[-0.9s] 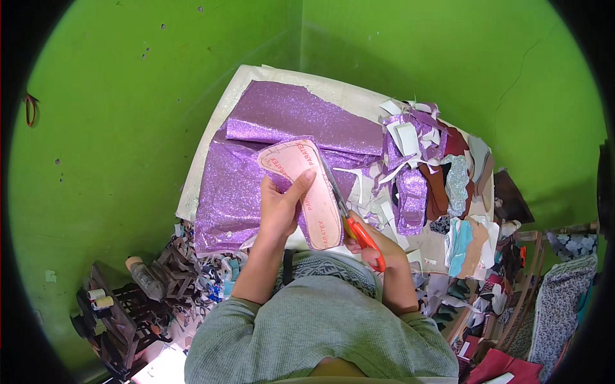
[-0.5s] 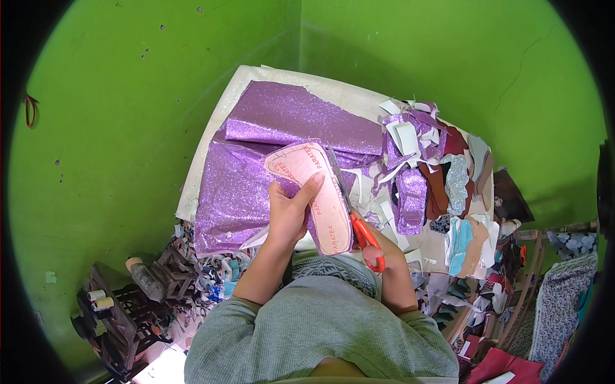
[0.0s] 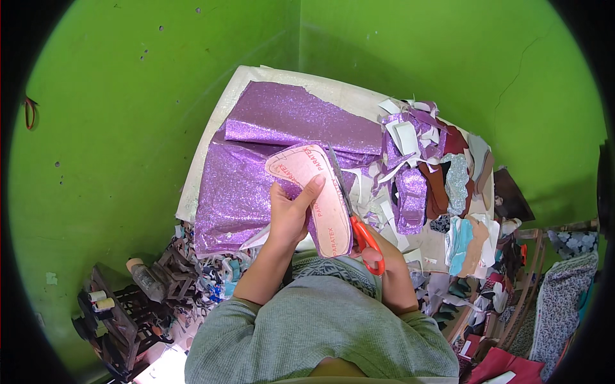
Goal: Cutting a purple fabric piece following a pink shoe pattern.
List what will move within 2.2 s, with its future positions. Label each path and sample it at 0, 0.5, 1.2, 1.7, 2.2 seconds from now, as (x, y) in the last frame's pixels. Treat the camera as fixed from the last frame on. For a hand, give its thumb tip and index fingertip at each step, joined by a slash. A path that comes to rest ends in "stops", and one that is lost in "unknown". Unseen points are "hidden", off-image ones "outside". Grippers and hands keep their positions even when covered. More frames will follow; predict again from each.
right hand: (359, 250)/(341, 222) (375, 251)/(344, 233) (369, 247)/(340, 233) (362, 247)/(342, 229) (359, 243)/(347, 229)

